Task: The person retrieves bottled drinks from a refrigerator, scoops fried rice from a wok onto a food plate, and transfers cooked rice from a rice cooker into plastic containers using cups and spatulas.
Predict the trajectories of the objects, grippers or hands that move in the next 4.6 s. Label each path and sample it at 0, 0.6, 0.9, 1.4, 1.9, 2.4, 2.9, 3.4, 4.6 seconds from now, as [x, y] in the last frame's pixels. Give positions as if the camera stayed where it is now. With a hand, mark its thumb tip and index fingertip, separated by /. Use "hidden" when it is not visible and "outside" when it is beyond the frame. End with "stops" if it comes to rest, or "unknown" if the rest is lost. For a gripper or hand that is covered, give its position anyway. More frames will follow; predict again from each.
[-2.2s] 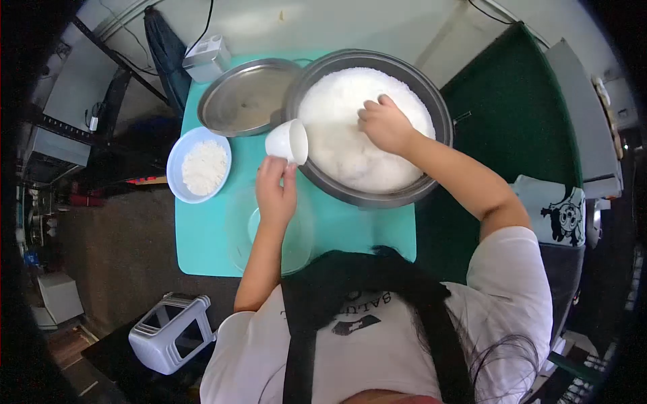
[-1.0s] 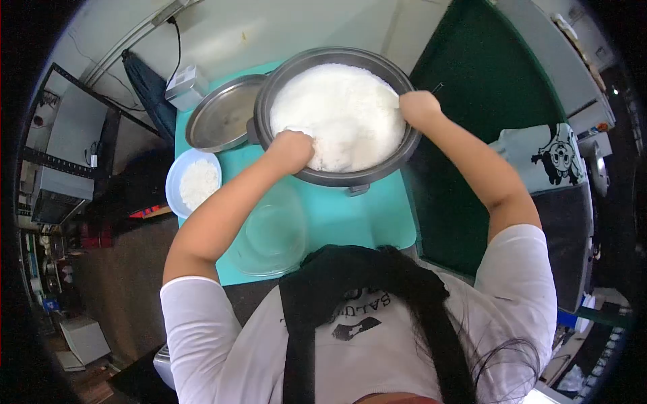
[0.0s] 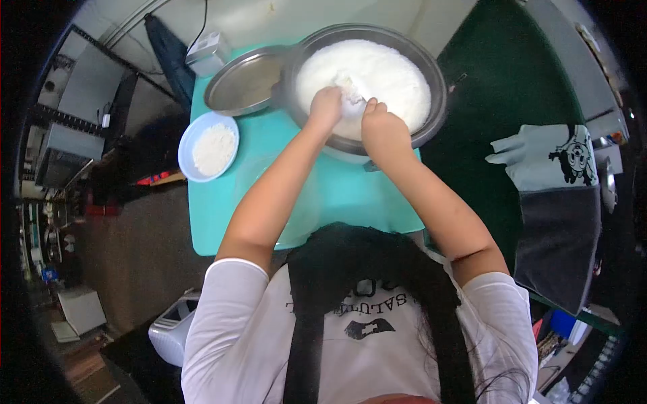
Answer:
white plastic measuring cup: [350, 102] [249, 193] [226, 197] [218, 192] [220, 198] [232, 199] [230, 199] [231, 194] [355, 160]
white rice paddle with green handle: [363, 99] [289, 184] [275, 205] [267, 198] [288, 196] [307, 206] [307, 206] [307, 206] [407, 52]
left hand: [337, 87]/[338, 96] [264, 198]/[259, 199] [237, 210]/[235, 208] [234, 217]/[224, 206] [242, 218]/[227, 207] [256, 213]/[241, 206] [254, 213]/[239, 205] [234, 200]/[240, 199] [353, 188]/[360, 192]
right hand: [373, 119]/[377, 106] [309, 199]/[306, 186] [290, 209]/[288, 202] [280, 208]/[281, 207] [295, 202]/[297, 201] [293, 195]/[290, 185] outside [404, 252]/[399, 240] [417, 43]/[419, 45]

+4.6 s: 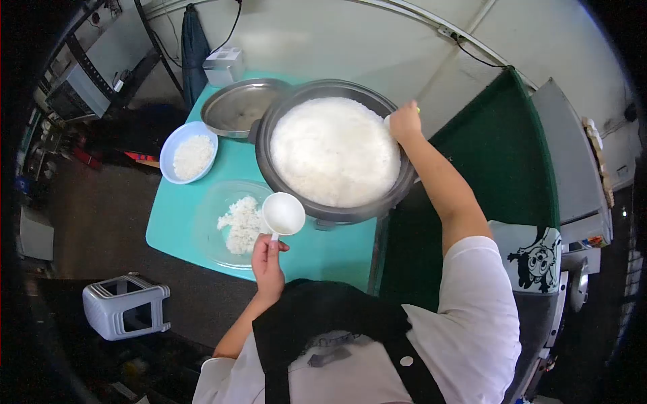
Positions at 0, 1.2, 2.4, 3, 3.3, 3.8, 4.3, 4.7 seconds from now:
white plastic measuring cup: [283, 214] [264, 151] [265, 178] [260, 176] [262, 167] [259, 168] [244, 167] [234, 159]
white rice paddle with green handle: [388, 123] [370, 143] [358, 103] [343, 97] [319, 99] [334, 89] [295, 101] [275, 111]
left hand: [272, 239]/[279, 245] [263, 188]/[267, 178] [256, 195]/[254, 203] [249, 192]/[247, 199] [251, 184]/[249, 193] [248, 184]/[246, 194] [234, 183]/[233, 193] [227, 176]/[225, 183]
right hand: [399, 117]/[402, 119] [376, 141]/[374, 142] [358, 99]/[360, 102] [348, 84]/[351, 86] [324, 92]/[326, 94] [339, 84]/[344, 83] [299, 92]/[301, 93] [288, 108]/[290, 109]

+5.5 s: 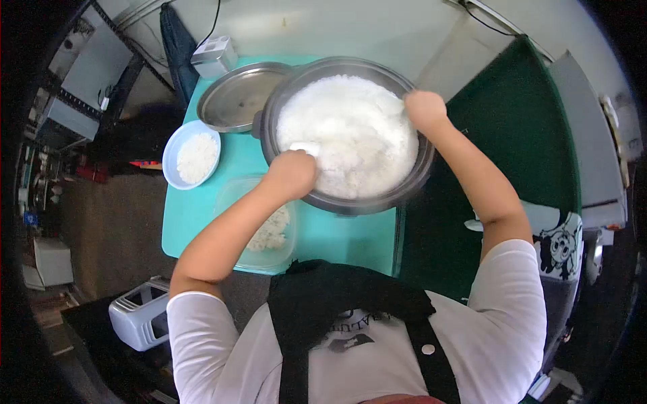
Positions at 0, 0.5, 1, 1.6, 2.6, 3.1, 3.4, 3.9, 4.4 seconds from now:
white plastic measuring cup: [304, 149] [346, 177] [338, 154] [245, 217] [212, 209] stops
white rice paddle with green handle: [401, 109] [373, 159] [349, 167] hidden [244, 242] [256, 244] [254, 231] [249, 231] [259, 226]
left hand: [312, 168]/[303, 169] [334, 158]/[333, 165] [325, 142]/[331, 148] [233, 224]/[235, 226] [217, 228]/[217, 223] unknown
right hand: [408, 106]/[405, 104] [381, 183]/[383, 181] [367, 180]/[369, 173] [274, 235]/[275, 226] [254, 243]/[255, 240] [268, 244]/[272, 244] [263, 232]/[267, 231] [257, 232]/[263, 232] [268, 229]/[272, 225]

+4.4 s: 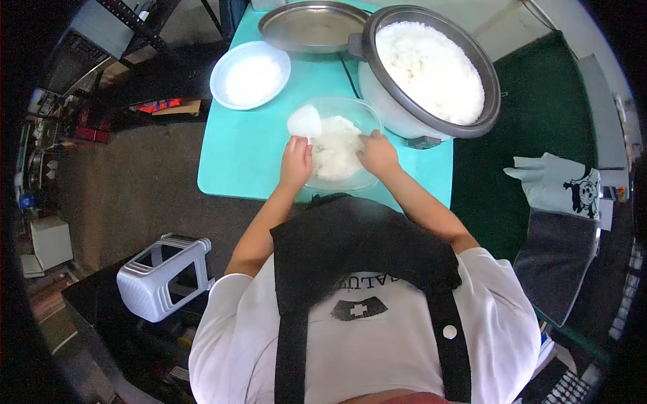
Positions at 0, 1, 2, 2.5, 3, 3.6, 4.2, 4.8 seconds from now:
white plastic measuring cup: [304, 122] [309, 124] [324, 123] [431, 51] [438, 88] [468, 111] [441, 72] [305, 133]
white rice paddle with green handle: [350, 142] [390, 153] [482, 73] [466, 84] [494, 82] [484, 116] [474, 79] [349, 145]
left hand: [310, 143]/[308, 141] [314, 148]/[313, 146] [320, 135]/[318, 139] [431, 67]/[426, 64] [439, 93]/[427, 91] [469, 102]/[458, 106] [428, 62]/[424, 70] [321, 148]/[315, 150]
right hand: [363, 145]/[364, 143] [399, 145]/[418, 143] [491, 98]/[485, 90] [482, 96]/[477, 88] [507, 93]/[506, 95] [492, 128]/[489, 129] [480, 108]/[478, 95] [374, 156]/[362, 144]

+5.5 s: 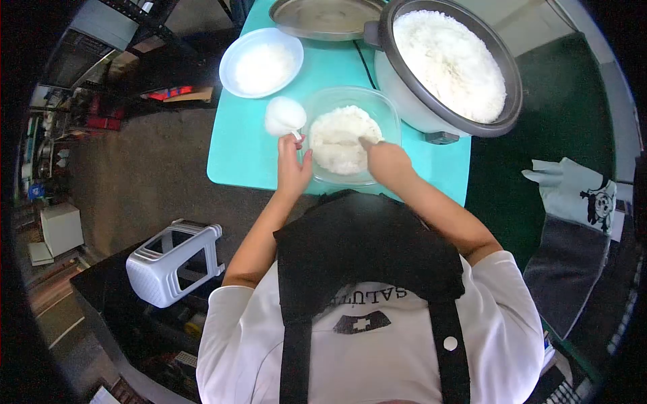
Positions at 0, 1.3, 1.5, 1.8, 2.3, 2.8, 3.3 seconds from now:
white plastic measuring cup: [285, 116] [289, 117] [291, 116] [304, 108] [428, 16] [438, 68] [470, 105]
white rice paddle with green handle: [347, 139] [359, 141] [350, 168] [438, 101] [440, 39] [512, 70] [497, 103]
left hand: [308, 147]/[302, 133] [306, 150]/[306, 131] [306, 153]/[308, 134] [316, 142]/[316, 128] [427, 37]/[423, 34] [439, 64]/[426, 61] [469, 93]/[460, 95]
right hand: [369, 152]/[363, 145] [375, 145]/[372, 141] [380, 170]/[377, 168] [464, 116]/[451, 104] [464, 51]/[460, 51] [520, 83]/[515, 80] [507, 120]/[502, 117]

